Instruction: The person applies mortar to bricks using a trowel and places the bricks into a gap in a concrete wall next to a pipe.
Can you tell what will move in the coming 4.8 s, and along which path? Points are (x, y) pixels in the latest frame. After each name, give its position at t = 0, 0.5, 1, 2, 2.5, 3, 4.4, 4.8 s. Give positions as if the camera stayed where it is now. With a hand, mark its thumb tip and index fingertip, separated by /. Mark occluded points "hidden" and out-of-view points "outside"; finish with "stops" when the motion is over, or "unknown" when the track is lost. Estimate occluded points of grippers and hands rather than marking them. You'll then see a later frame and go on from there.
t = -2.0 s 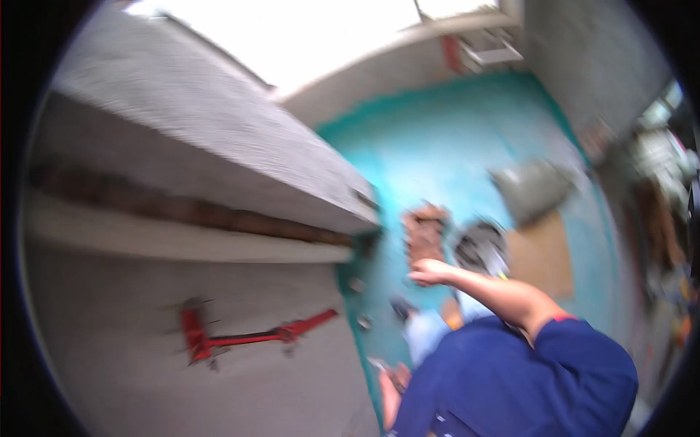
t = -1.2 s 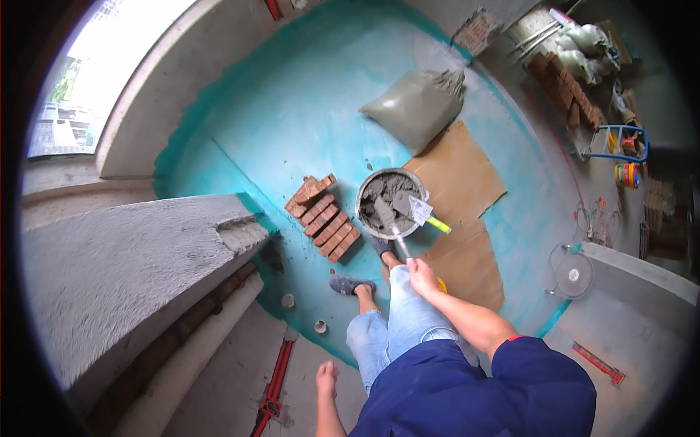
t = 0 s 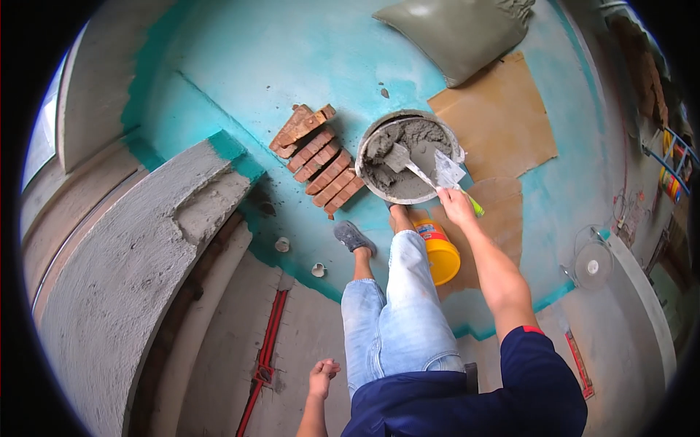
long-handled metal brick trowel: (413, 168) (288, 353) hidden hidden (371, 308) (412, 183) (407, 205) (410, 274)
red clay brick: (306, 125) (306, 125) (306, 125) (306, 125) (306, 125) (306, 125) (281, 204) (314, 303)
left hand: (330, 361)/(333, 361) (330, 334)/(336, 332) (280, 331)/(285, 329) (244, 331)/(252, 333) (307, 344)/(312, 343) (311, 295)/(311, 293) (269, 211)/(274, 191) (289, 306)/(312, 285)
right hand: (439, 189)/(442, 197) (446, 257)/(444, 249) unknown

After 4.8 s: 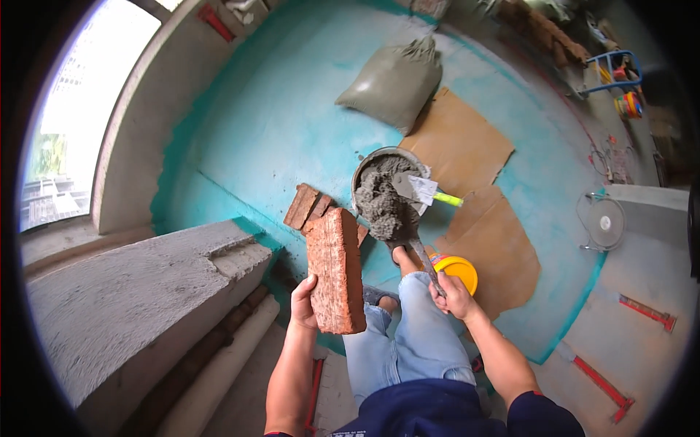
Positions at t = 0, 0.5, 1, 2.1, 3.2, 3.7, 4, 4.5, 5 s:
long-handled metal brick trowel: (416, 243) (459, 255) (468, 258) (380, 232) (498, 318) (576, 365) hidden hidden (542, 392)
red clay brick: (336, 271) (236, 434) outside outside (176, 322) (156, 375) (251, 345) (221, 360) (196, 353)
left hand: (313, 277)/(333, 264) (168, 409)/(212, 345) (157, 412)/(141, 368) (100, 367)/(106, 350) (80, 174)/outside (84, 239)/(117, 53) (149, 241)/(207, 118) (139, 255)/(150, 184) (136, 261)/(144, 170)
right hand: (440, 275)/(436, 295) (477, 317)/(461, 331) (487, 326)/(473, 340) (461, 354)/(453, 326) (525, 390)/(546, 372) (608, 396)/(622, 384) unknown

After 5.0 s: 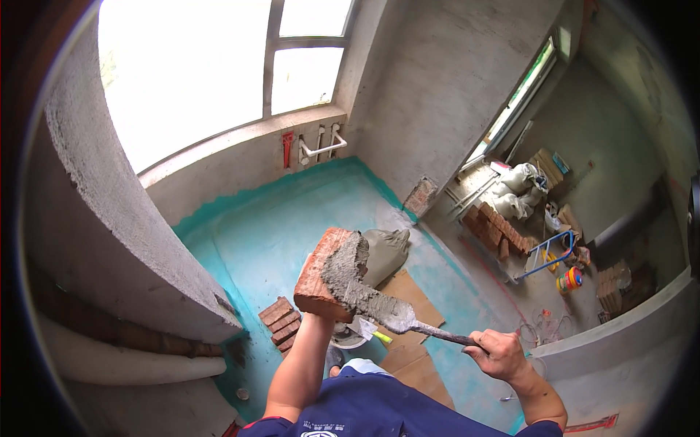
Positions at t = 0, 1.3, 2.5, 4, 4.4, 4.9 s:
long-handled metal brick trowel: (413, 324) (376, 270) (198, 256) hidden hidden hidden
red clay brick: (331, 274) (303, 289) (233, 363) hidden hidden hidden
left hand: (317, 250)/(338, 237) (284, 283)/(303, 275) (167, 362)/(176, 345) unknown
right hand: (467, 351)/(474, 343) (429, 315)/(426, 307) (295, 336)/(244, 301) unknown

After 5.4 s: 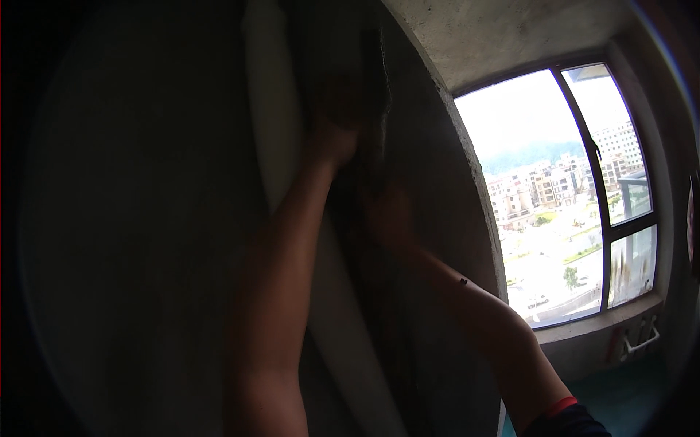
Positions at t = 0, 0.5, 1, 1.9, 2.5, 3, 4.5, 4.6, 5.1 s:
long-handled metal brick trowel: (378, 115) (362, 107) (339, 116) (354, 142) (394, 216) (409, 234) (392, 249) (396, 272) (348, 295)
red clay brick: (348, 126) (338, 115) (316, 132) (316, 173) (331, 175) (332, 168) (324, 172) (327, 173) (331, 175)
left hand: (359, 119)/(342, 103) (352, 136)/(337, 124) (330, 149)/(321, 151) (318, 169)/(314, 178) (324, 172)/(329, 147) (324, 168)/(335, 138) (302, 125)/(293, 102) (308, 122)/(296, 96) (275, 172)/(264, 164)
right hand: (362, 190)/(367, 192) (351, 192)/(355, 187) (342, 199)/(346, 192) (344, 226)/(355, 216) (431, 266)/(432, 252) (448, 263)/(442, 248) (428, 304)/(421, 283) (417, 326)/(415, 305) (358, 352)/(361, 341)

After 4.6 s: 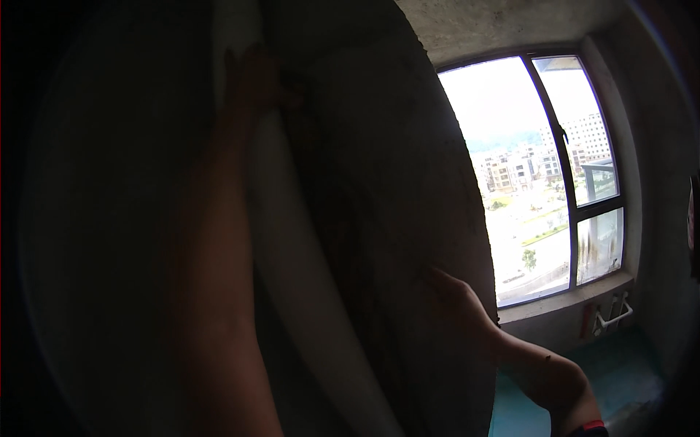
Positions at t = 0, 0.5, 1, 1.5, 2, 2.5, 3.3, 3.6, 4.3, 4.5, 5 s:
long-handled metal brick trowel: (388, 240) (333, 271) hidden hidden hidden hidden hidden (336, 56) (332, 94) (385, 112) hidden
left hand: (283, 82)/(272, 55) (243, 139)/(231, 131) (267, 273)/(246, 254) outside outside outside outside outside outside outside outside
right hand: (416, 300)/(411, 277) (350, 336)/(351, 322) (401, 222)/(399, 219) (431, 288)/(427, 280) (420, 258)/(425, 258) (411, 190)/(414, 189) (420, 124)/(422, 112) (376, 89)/(380, 80) (355, 91)/(347, 104) (428, 121)/(412, 135) outside

